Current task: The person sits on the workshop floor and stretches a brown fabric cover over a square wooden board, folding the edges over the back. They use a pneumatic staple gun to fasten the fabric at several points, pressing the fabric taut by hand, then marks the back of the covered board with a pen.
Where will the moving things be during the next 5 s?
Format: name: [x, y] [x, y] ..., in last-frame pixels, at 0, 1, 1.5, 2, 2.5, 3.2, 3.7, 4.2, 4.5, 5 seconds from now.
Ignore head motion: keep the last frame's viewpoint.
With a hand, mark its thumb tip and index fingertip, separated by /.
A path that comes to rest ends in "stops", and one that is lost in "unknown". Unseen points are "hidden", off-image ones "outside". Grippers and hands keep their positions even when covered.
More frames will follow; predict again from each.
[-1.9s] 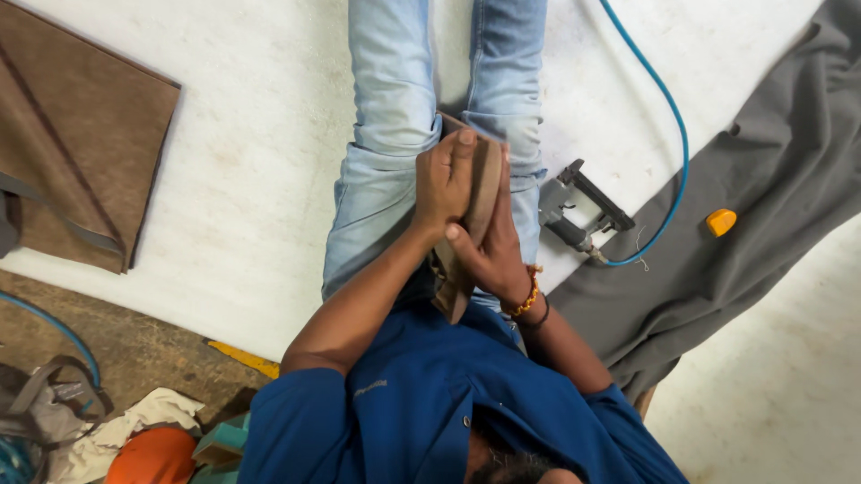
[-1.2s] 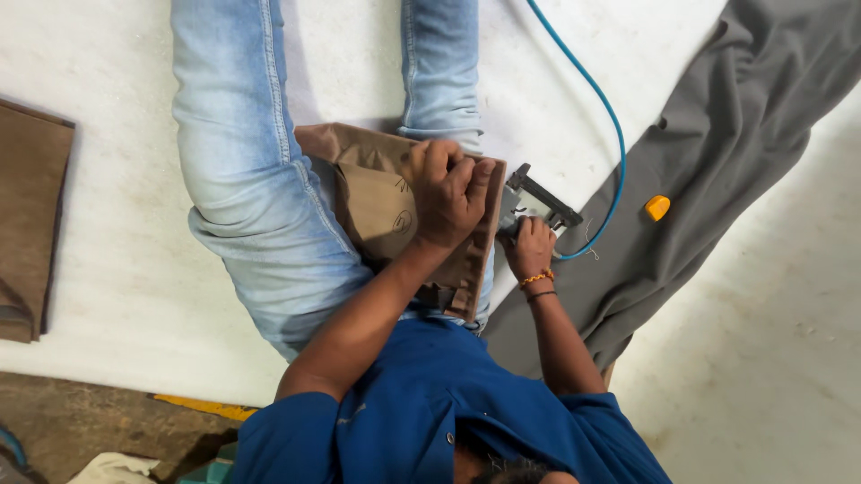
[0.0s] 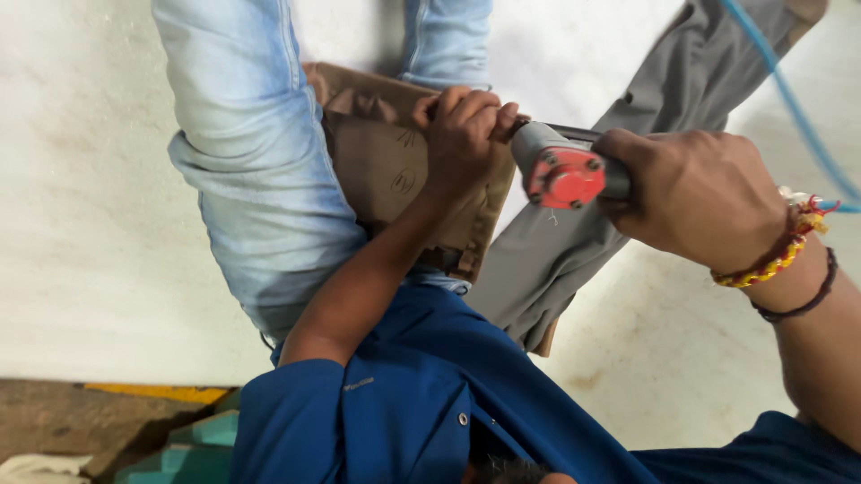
brown fabric-covered board: [410, 168] [414, 178] [430, 184] [433, 180] [430, 178] [423, 170] [423, 164] [423, 167] [419, 175] [448, 195]
pneumatic staple gun: [572, 164] [625, 178] [513, 180] [552, 203] [552, 203] [508, 176] [592, 203] [520, 206] [570, 180] [501, 184]
left hand: [516, 108]/[503, 124] [487, 114]/[468, 129] [490, 160]/[456, 173] [464, 146]/[447, 155] [458, 143]/[434, 162] [490, 132]/[453, 159] [494, 123]/[471, 140] [495, 138]/[485, 128] [467, 150]/[439, 170] [459, 236]/[445, 178]
right hand: [612, 202]/[617, 163] [600, 209]/[630, 187] [490, 187]/[512, 164] [462, 236]/[477, 131] [488, 209]/[470, 131] [471, 185]/[502, 178] [605, 240]/[612, 206] [567, 234]/[580, 202] [536, 203]/[569, 183] [484, 218]/[482, 162]

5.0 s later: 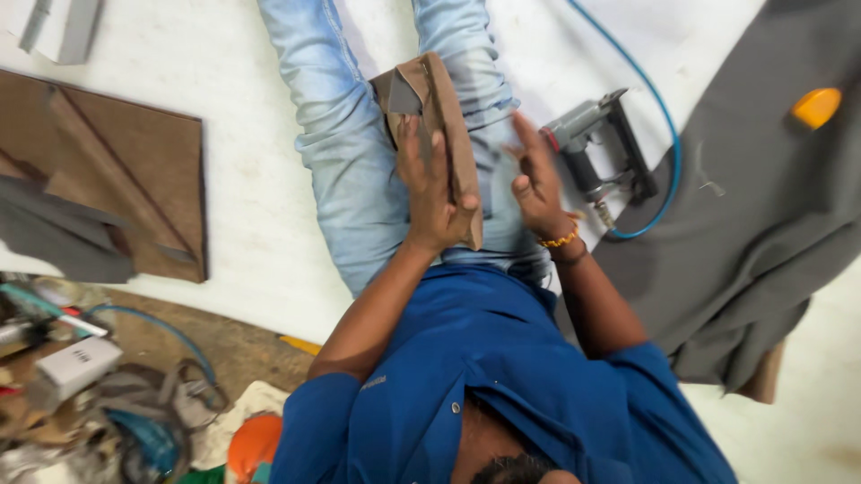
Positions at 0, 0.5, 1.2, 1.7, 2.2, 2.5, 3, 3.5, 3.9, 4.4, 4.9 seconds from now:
brown fabric-covered board: [439, 145] [432, 148] [442, 136] [446, 130] [451, 131] [456, 129] [456, 130] [451, 135] [454, 133] [442, 136] [431, 153]
pneumatic staple gun: [599, 155] [599, 155] [599, 155] [603, 140] [544, 132] [502, 129] [510, 153] [595, 166] [509, 177] [648, 108] [592, 142]
left hand: [464, 185]/[431, 129] [444, 168]/[428, 122] [477, 138]/[466, 98] [489, 125]/[480, 85] [500, 116]/[489, 74] [511, 114]/[494, 73] [507, 112]/[493, 72] [509, 128]/[484, 87] [506, 125]/[489, 85] [472, 129]/[443, 95] [452, 54]/[433, 42]
right hand: [523, 175]/[521, 121] [450, 204]/[472, 128] [494, 198]/[517, 122] [582, 166]/[603, 149] [578, 169]/[569, 115] [537, 162]/[541, 116] [550, 184]/[547, 140] [613, 222]/[613, 161] [538, 214]/[538, 163] [640, 168]/[673, 122] [560, 167]/[571, 145]

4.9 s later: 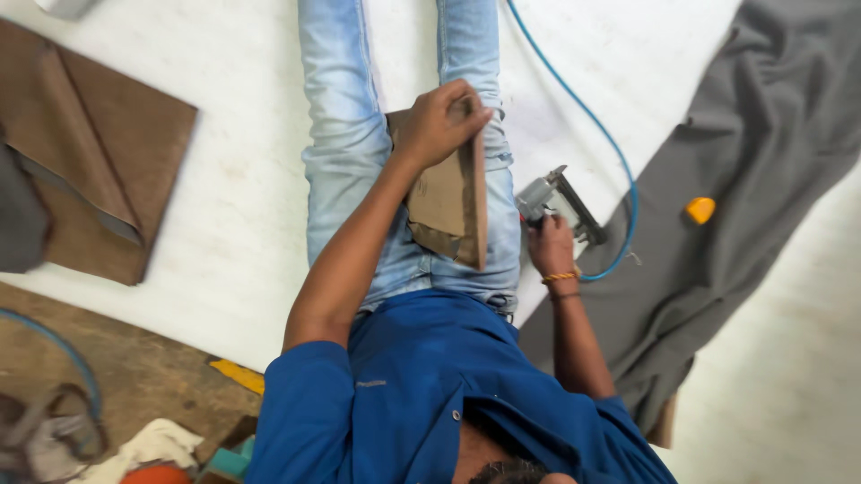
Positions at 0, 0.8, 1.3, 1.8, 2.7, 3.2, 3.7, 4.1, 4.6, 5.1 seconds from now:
brown fabric-covered board: [447, 186] [377, 187] [330, 185] [381, 141] [425, 190] [437, 177] [448, 176] [453, 179] [451, 180] [443, 182]
left hand: [488, 108]/[469, 95] [277, 121]/[319, 71] [257, 224]/[240, 167] [228, 93]/[261, 74] [401, 139]/[403, 111] [417, 121]/[434, 86] [459, 83]/[471, 97] [466, 77]/[483, 97] [490, 98]/[484, 105] [469, 92]/[455, 103]
right hand: [530, 224]/[542, 208] [361, 149]/[343, 115] [420, 91]/[403, 85] [487, 150]/[462, 95] [426, 171]/[435, 151] [479, 150]/[480, 144] [492, 103]/[486, 108] [511, 96]/[497, 114] [513, 98]/[521, 98] [498, 81]/[484, 111]

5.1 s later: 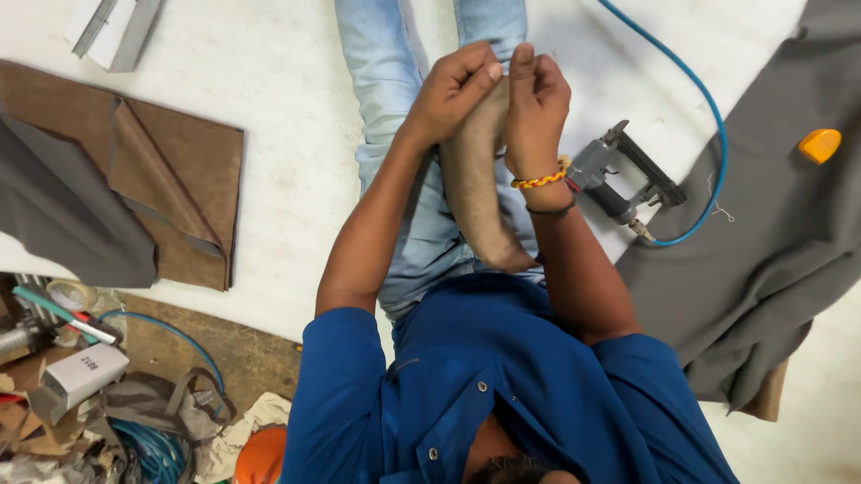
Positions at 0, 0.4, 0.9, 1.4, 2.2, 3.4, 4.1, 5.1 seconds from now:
brown fabric-covered board: [478, 172] [469, 178] [460, 172] [433, 188] [411, 179] [415, 175] [416, 170] [454, 168]
pneumatic staple gun: [619, 177] [619, 177] [619, 177] [619, 177] [619, 177] [425, 93] [436, 79] [606, 157]
left hand: [495, 70]/[481, 84] [480, 63]/[465, 85] [391, 85]/[415, 63] [404, 128]/[388, 79] [396, 153]/[359, 112] [405, 152]/[376, 115] [401, 154]/[374, 108] [414, 159]/[417, 114]
right hand: [527, 50]/[516, 85] [509, 52]/[512, 94] [470, 55]/[465, 92] [421, 74]/[429, 112] [577, 140]/[589, 138] [468, 119]/[470, 101] [473, 106]/[477, 86] [478, 86]/[459, 104]

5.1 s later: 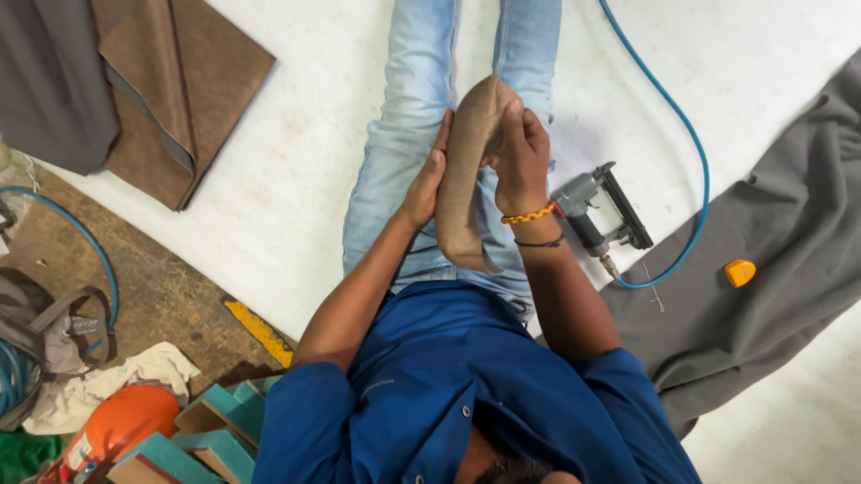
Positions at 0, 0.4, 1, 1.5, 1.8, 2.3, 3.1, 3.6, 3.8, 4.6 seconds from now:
brown fabric-covered board: [467, 172] [459, 172] [442, 160] [437, 149] [441, 146] [441, 148] [442, 146] [450, 140] [453, 153] [494, 140]
pneumatic staple gun: [600, 211] [600, 211] [600, 211] [597, 207] [609, 191] [488, 94] [486, 113] [560, 91] [631, 164] [600, 222]
left hand: [436, 149]/[450, 113] [444, 116]/[455, 80] [455, 146]/[452, 84] [427, 135]/[430, 78] [429, 131]/[435, 75] [422, 132]/[434, 88] [425, 130]/[430, 107] [437, 137]/[437, 87] [463, 174]/[422, 99] [492, 218]/[466, 157]
right hand: [517, 108]/[494, 117] [499, 105]/[482, 118] [466, 94]/[452, 102] [565, 239]/[590, 227] [600, 218]/[619, 206] [512, 134]/[514, 112] [513, 148]/[513, 127] [565, 135]/[578, 105] [607, 200]/[634, 176] [513, 225]/[524, 205]

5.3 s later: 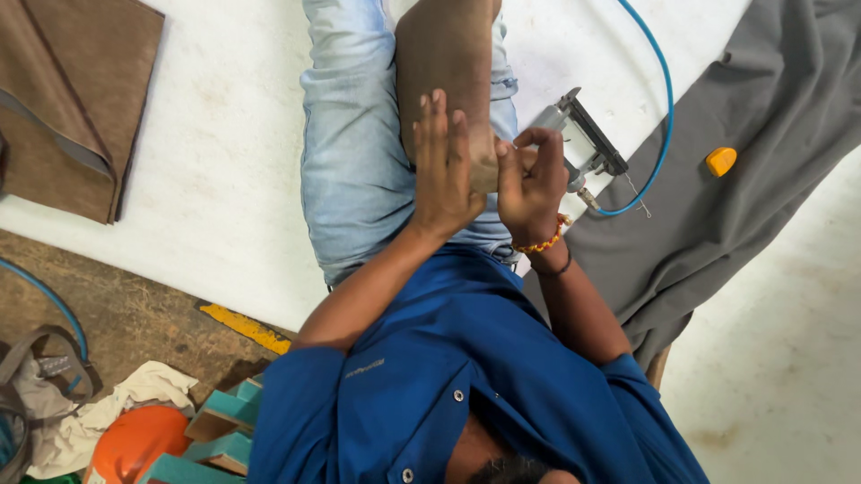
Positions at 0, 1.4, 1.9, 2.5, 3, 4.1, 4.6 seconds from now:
brown fabric-covered board: [451, 83] [419, 88] [433, 105] [413, 112] [385, 73] [380, 49] [375, 43]
pneumatic staple gun: [579, 141] [579, 141] [579, 141] [579, 141] [573, 134] [444, 134] [469, 118]
left hand: [477, 168]/[458, 112] [432, 167]/[393, 103] [461, 191]/[415, 123] [432, 162]/[388, 128] [383, 113]/[327, 61] [394, 107]/[316, 54] [386, 110]/[303, 52]
right hand: [506, 142]/[517, 148] [464, 154]/[467, 156] [470, 169]/[473, 166] [507, 145]/[516, 136] [559, 166]/[570, 148] [466, 174]/[468, 154] [498, 161]/[497, 139]

